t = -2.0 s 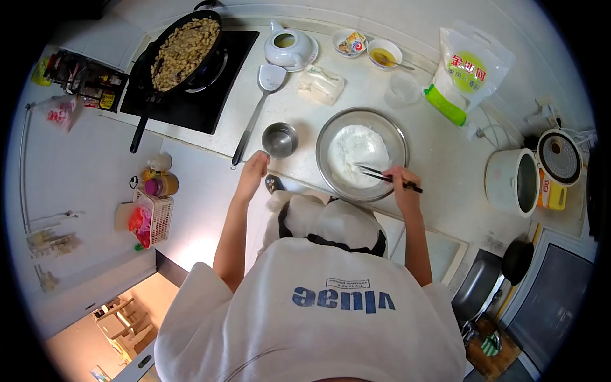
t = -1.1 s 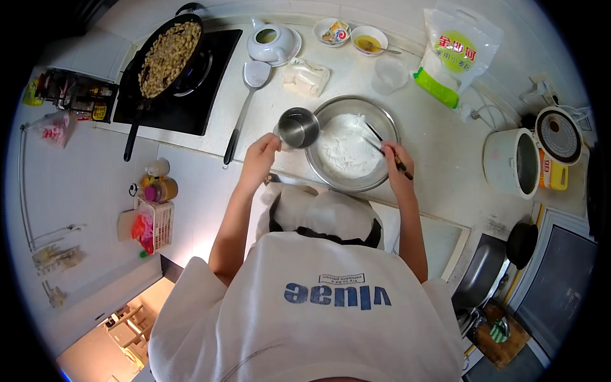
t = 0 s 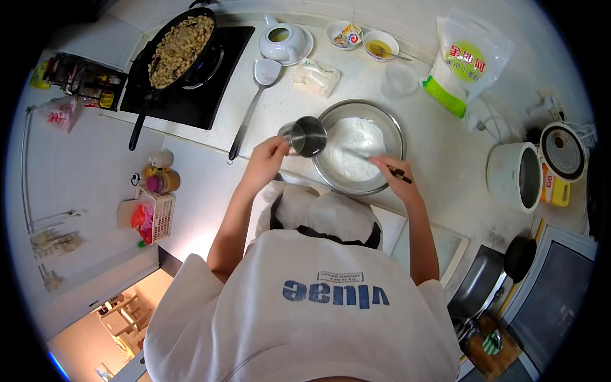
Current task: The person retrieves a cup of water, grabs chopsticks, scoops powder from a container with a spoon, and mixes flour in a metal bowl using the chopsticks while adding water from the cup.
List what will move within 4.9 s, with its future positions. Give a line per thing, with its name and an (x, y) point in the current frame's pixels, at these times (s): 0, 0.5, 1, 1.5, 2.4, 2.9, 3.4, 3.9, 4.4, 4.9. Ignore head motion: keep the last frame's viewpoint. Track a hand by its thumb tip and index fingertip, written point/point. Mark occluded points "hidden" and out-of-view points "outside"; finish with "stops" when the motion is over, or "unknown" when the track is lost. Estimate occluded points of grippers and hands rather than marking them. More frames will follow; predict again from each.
pair of black chopsticks: (378, 164) (392, 162) (394, 150) (404, 173) (404, 179) (385, 158) (374, 169) (386, 162) (369, 168) (382, 177)
right hand: (378, 163)/(375, 162) (391, 157)/(388, 157) (394, 150)/(389, 148) (401, 174)/(400, 170) (399, 178)/(400, 176) (386, 159)/(385, 156) (374, 165)/(375, 163) (381, 159)/(382, 158) (369, 169)/(369, 167) (383, 176)/(384, 174)

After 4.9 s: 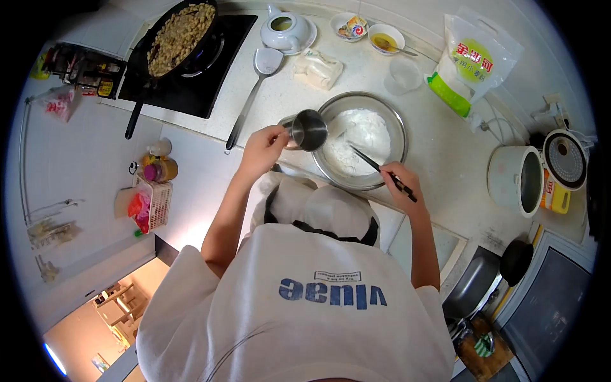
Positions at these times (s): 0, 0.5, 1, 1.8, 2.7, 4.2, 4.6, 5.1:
stainless steel cup: (305, 130) (305, 133) (305, 131) (319, 132) (324, 136) (282, 134) (281, 131) (288, 126)
pair of black chopsticks: (383, 173) (398, 171) (363, 175) (409, 170) (386, 192) (389, 145) (385, 161) (389, 172)
left hand: (284, 135)/(285, 140) (284, 137)/(285, 140) (283, 134)/(285, 139) (297, 133)/(296, 137) (296, 133)/(289, 147) (256, 139)/(254, 150) (255, 136)/(254, 147) (262, 132)/(258, 144)
right hand: (384, 172)/(384, 169) (399, 173)/(399, 169) (364, 176)/(364, 172) (410, 172)/(411, 168) (389, 193)/(389, 189) (389, 149)/(389, 145) (385, 164)/(385, 159) (390, 177)/(389, 171)

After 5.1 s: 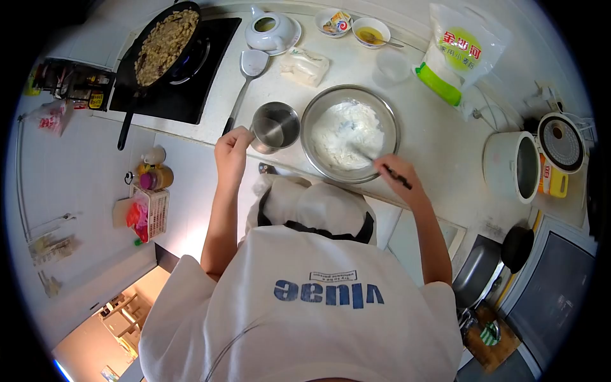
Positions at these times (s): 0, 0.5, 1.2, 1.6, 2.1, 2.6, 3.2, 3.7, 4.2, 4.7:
stainless steel cup: (275, 126) (273, 131) (280, 128) (282, 127) (280, 132) (294, 129) (269, 129) (270, 127) stops
pair of black chopsticks: (380, 165) (375, 174) (373, 141) (370, 171) (358, 168) (353, 168) (375, 144) (378, 164) (383, 140) (392, 141)
left hand: (249, 134)/(246, 146) (246, 138)/(244, 149) (254, 135)/(249, 146) (254, 132)/(252, 143) (255, 140)/(257, 147) (268, 135)/(271, 137) (243, 138)/(243, 151) (244, 137)/(244, 151) (245, 134)/(245, 146) (244, 133)/(243, 145)
right hand: (381, 170)/(380, 165) (376, 177)/(375, 173) (374, 147)/(373, 141) (370, 174)/(368, 171) (357, 170)/(357, 166) (351, 170)/(350, 166) (375, 145)/(375, 142) (375, 165)/(375, 161) (387, 142)/(386, 139) (391, 143)/(392, 138)

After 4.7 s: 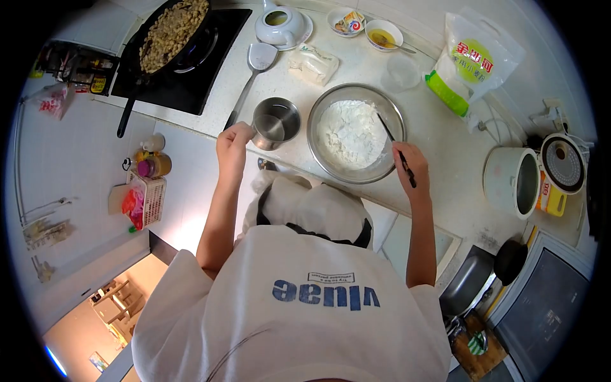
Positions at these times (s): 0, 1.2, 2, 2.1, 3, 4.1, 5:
stainless steel cup: (275, 122) (271, 120) (275, 121) (275, 120) (277, 122) (294, 127) (286, 124)
pair of black chopsticks: (397, 149) (363, 166) (375, 167) (389, 160) (398, 176) (396, 171) (386, 146)
left hand: (248, 130)/(247, 142) (244, 129)/(245, 140) (247, 129)/(247, 141) (247, 127)/(248, 139) (251, 129)/(250, 140) (268, 129)/(265, 141) (257, 128)/(256, 140)
right hand: (397, 150)/(398, 146) (363, 168)/(363, 164) (379, 165)/(378, 162) (388, 159)/(387, 156) (397, 174)/(398, 172) (394, 168)/(395, 166) (384, 145)/(385, 141)

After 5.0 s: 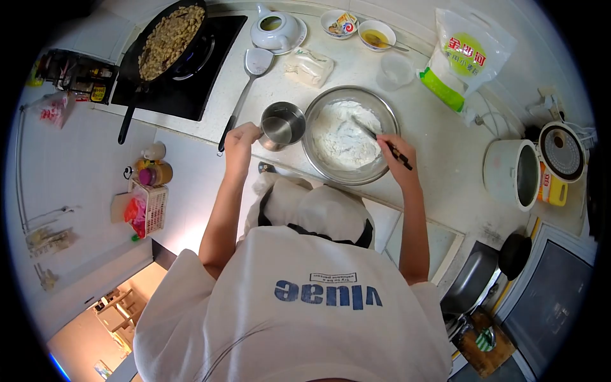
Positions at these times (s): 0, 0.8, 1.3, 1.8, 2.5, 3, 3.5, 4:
stainless steel cup: (283, 125) (274, 127) (276, 131) (273, 133) (266, 131) (273, 132) (277, 126) (264, 128)
pair of black chopsticks: (383, 142) (366, 149) (383, 144) (378, 128) (368, 125) (385, 146) (358, 154) (362, 145)
metal mixing bowl of flour: (350, 135) (350, 135) (349, 130) (329, 121) (336, 124) stops
left hand: (255, 130)/(254, 142) (247, 133)/(245, 146) (249, 136)/(248, 149) (247, 139)/(246, 151) (241, 138)/(243, 149) (248, 138)/(250, 143) (250, 132)/(250, 141) (239, 133)/(234, 147)
right hand: (381, 142)/(381, 138) (363, 150)/(365, 147) (381, 145)/(382, 140) (375, 127)/(376, 125) (366, 125)/(368, 123) (384, 142)/(384, 141) (356, 153)/(358, 154) (358, 146)/(359, 146)

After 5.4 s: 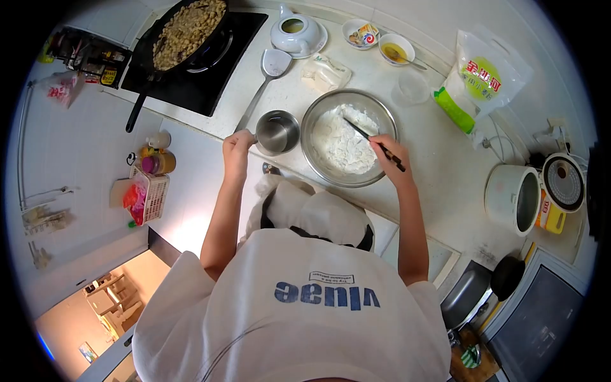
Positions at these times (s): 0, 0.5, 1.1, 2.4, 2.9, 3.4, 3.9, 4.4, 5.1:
pair of black chopsticks: (374, 142) (376, 141) (359, 168) (404, 179) (403, 189) (402, 187) (379, 192) (388, 204) (363, 202)
metal mixing bowl of flour: (349, 138) (349, 138) (340, 144) (358, 139) (365, 146) (367, 152) (369, 159) (371, 155) (371, 152)
left hand: (249, 135)/(246, 149) (257, 133)/(262, 139) (315, 171)/(316, 173) (321, 160)/(321, 152) (325, 160)/(324, 148) (324, 163)/(327, 156) (328, 166)/(330, 164) (329, 160)/(332, 158) (329, 164)/(332, 159)
right hand: (371, 145)/(372, 143) (372, 145)/(373, 141) (359, 169)/(360, 168) (402, 185)/(405, 178) (400, 195)/(403, 188) (399, 193)/(402, 186) (380, 193)/(380, 187) (387, 205)/(386, 201) (363, 205)/(362, 201)

